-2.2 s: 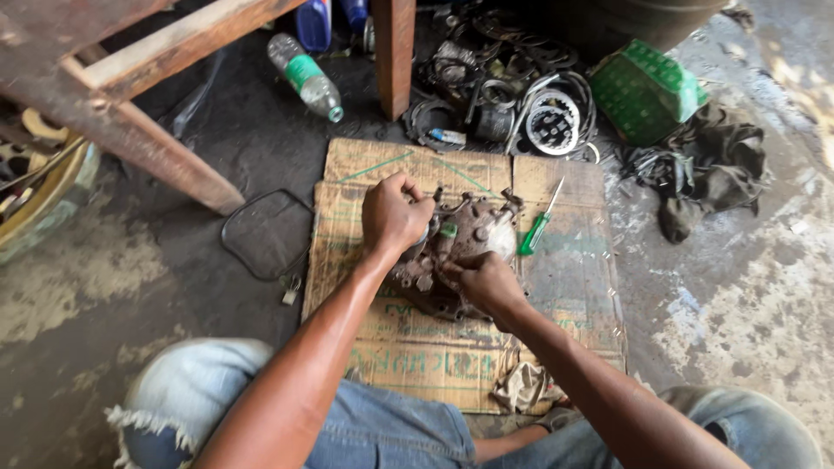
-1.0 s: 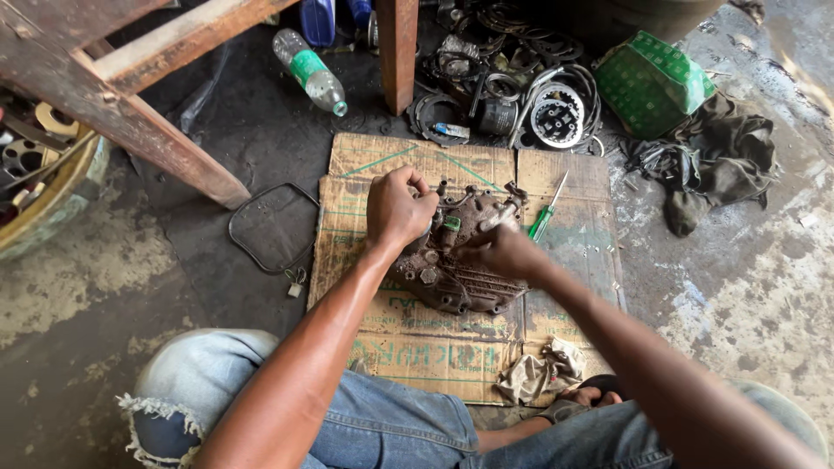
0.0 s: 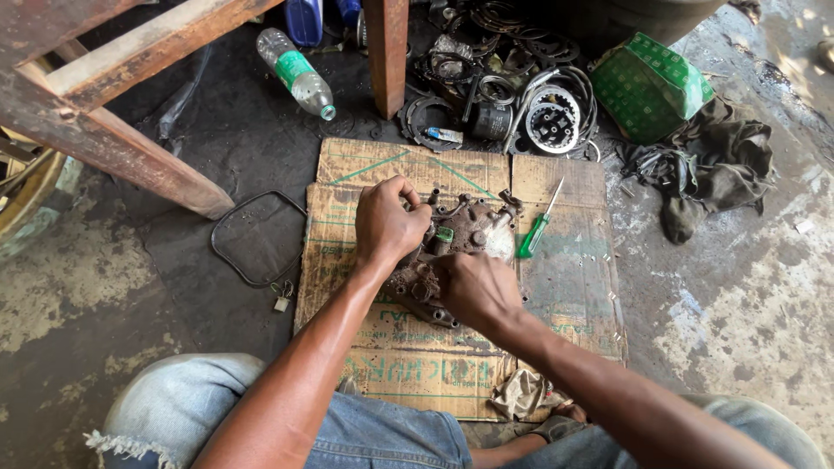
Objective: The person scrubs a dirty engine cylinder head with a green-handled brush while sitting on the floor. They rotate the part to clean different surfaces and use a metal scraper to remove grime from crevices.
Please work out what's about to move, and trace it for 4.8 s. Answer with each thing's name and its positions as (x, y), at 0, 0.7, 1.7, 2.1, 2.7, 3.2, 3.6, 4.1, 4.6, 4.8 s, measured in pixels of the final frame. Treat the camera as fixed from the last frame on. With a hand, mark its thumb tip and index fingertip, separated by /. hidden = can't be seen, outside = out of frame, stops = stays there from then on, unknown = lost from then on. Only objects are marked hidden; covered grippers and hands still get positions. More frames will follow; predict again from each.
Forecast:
grimy metal engine cover: (450, 253) (457, 265) (452, 264) (443, 265) (452, 268) (452, 261) (451, 267) (449, 268) (439, 274) (437, 277)
green-handled screwdriver: (540, 225) (540, 225) (510, 197) (480, 213) (529, 223) (454, 277) (384, 327) (414, 296) (442, 266) (427, 259)
right hand: (448, 260)/(441, 262) (537, 256)/(536, 244) (539, 163)/(516, 197) (528, 175)/(509, 206) (543, 195)/(526, 226) (408, 290)/(424, 306) (369, 343)/(388, 340) (369, 338)/(382, 338) (455, 237)/(456, 266) (431, 237)/(438, 266)

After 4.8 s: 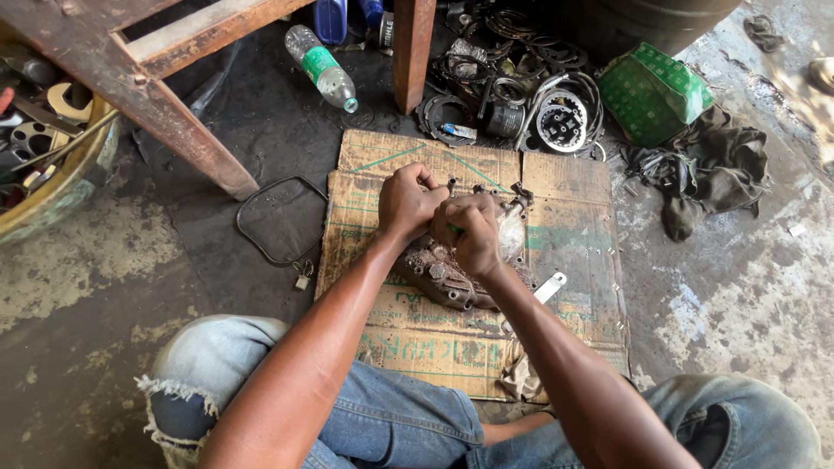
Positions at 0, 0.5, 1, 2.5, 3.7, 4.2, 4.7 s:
green-handled screwdriver: (455, 232) (464, 226) hidden (419, 272) hidden hidden hidden
right hand: (457, 215)/(462, 242) (463, 211)/(448, 232) (398, 277)/(408, 287) (396, 302)/(400, 305) (454, 216)/(457, 241) (458, 218)/(464, 244) (490, 213)/(485, 246)

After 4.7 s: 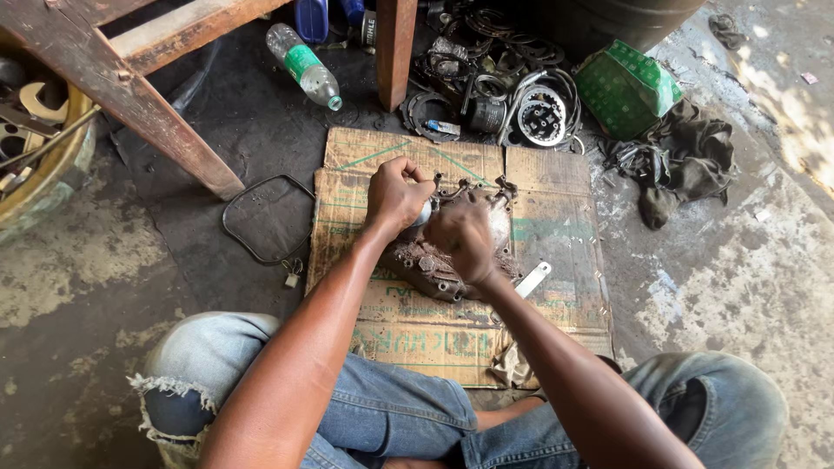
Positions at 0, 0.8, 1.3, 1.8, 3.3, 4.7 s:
grimy metal engine cover: (443, 253) (453, 243) (451, 241) (455, 243) (456, 242) (465, 237)
green-handled screwdriver: hidden (503, 206) (525, 174) (509, 196) (523, 208) (696, 310)
left hand: (428, 186)/(419, 187) (431, 184)/(422, 186) (429, 185)/(420, 186) (433, 185)/(422, 187) (432, 186)/(423, 186) (437, 219)/(401, 212)
right hand: (478, 203)/(474, 235) (512, 179)/(518, 201) (510, 156)/(517, 184) (518, 171)/(524, 198) (525, 185)/(529, 208) (502, 173)/(501, 204)

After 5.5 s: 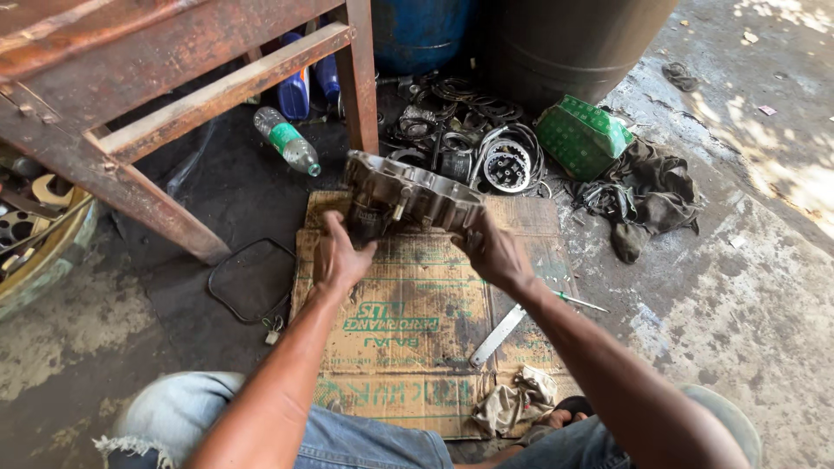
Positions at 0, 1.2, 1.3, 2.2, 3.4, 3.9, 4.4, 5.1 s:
grimy metal engine cover: (412, 198) (407, 274) (403, 269) (442, 333) (424, 328) (424, 322) stops
crumpled beige rag: (513, 401) (513, 401) (513, 401) (513, 401) (452, 322) (422, 335) (435, 329) (447, 325)
left hand: (372, 238)/(338, 215) (360, 232)/(324, 251) (406, 317)/(355, 337) (377, 323)/(368, 335) (418, 282)/(388, 286) stops
right hand: (465, 230)/(472, 210) (434, 236)/(431, 227) (423, 245)/(433, 237) (482, 247)/(478, 248) (455, 348)/(455, 320) (439, 349)/(429, 329) (446, 341)/(433, 329) (462, 339)/(461, 333)

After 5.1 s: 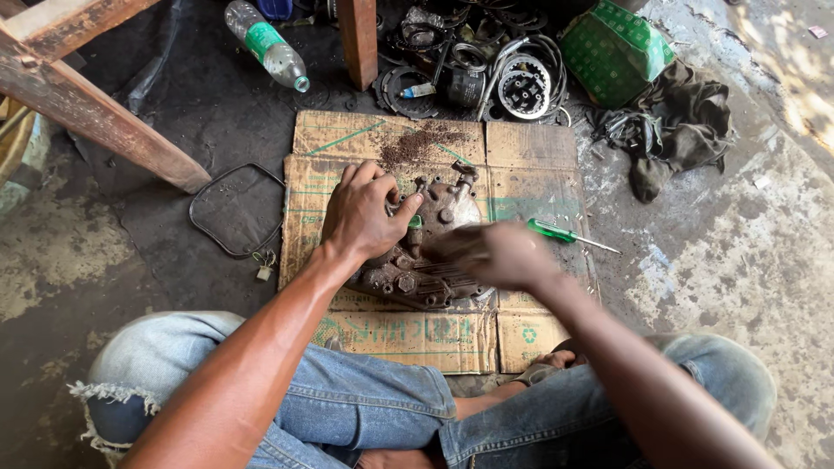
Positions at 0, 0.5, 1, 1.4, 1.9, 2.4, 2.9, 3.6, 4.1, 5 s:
grimy metal engine cover: (424, 244) (423, 245) (423, 251) (424, 249) (393, 238) (390, 234) stops
flat metal scraper blade: (514, 263) (514, 263) (506, 268) (500, 271) (503, 274) (476, 260) (467, 266) (466, 268) (463, 264) (456, 241)
crumpled beige rag: (451, 248) (453, 260) (500, 284) (602, 287) stops
left hand: (418, 203)/(388, 206) (418, 203)/(388, 210) (425, 224)/(408, 205) (397, 218)/(393, 192) (384, 180)/(353, 154) (377, 160)/(341, 161) (374, 157)/(342, 161) (373, 165)/(346, 155) (368, 168)/(346, 154) (365, 170)/(347, 156)
right hand: (464, 265)/(463, 259) (486, 263)/(473, 257) (487, 262)/(502, 268) (543, 254)/(508, 245) (526, 268)/(524, 275) (499, 284)/(454, 247) (469, 272)/(444, 262) (465, 274)/(453, 267) (465, 269)/(454, 256) (462, 252)/(447, 246)

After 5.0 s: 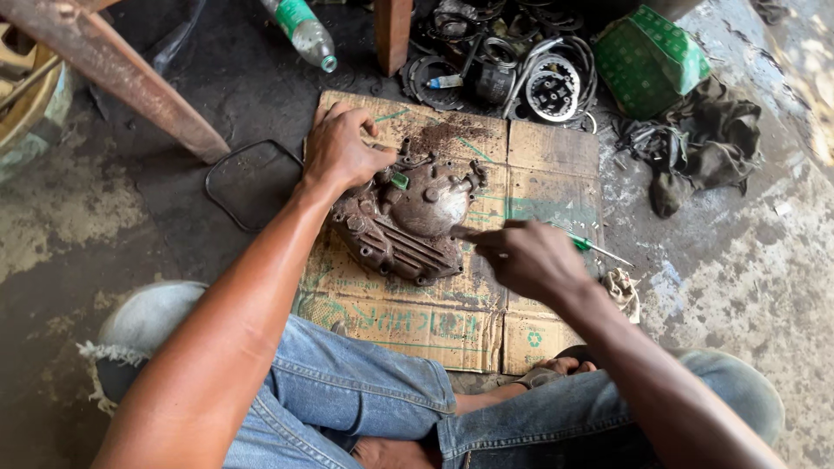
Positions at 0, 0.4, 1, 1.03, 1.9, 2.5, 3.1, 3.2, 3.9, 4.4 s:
flat metal scraper blade: (474, 236) (477, 245) (476, 240) (479, 240) (472, 236) (449, 245) (464, 248) (474, 242) (450, 256) (464, 254)
right hand: (479, 248)/(463, 240) (477, 249)/(467, 248) (480, 251)/(466, 247) (487, 249)/(474, 247) (476, 244)/(465, 239) (466, 238)/(447, 242) (481, 253)/(471, 242) (494, 241)/(476, 235) (462, 263)/(449, 247) (480, 263)/(454, 244)

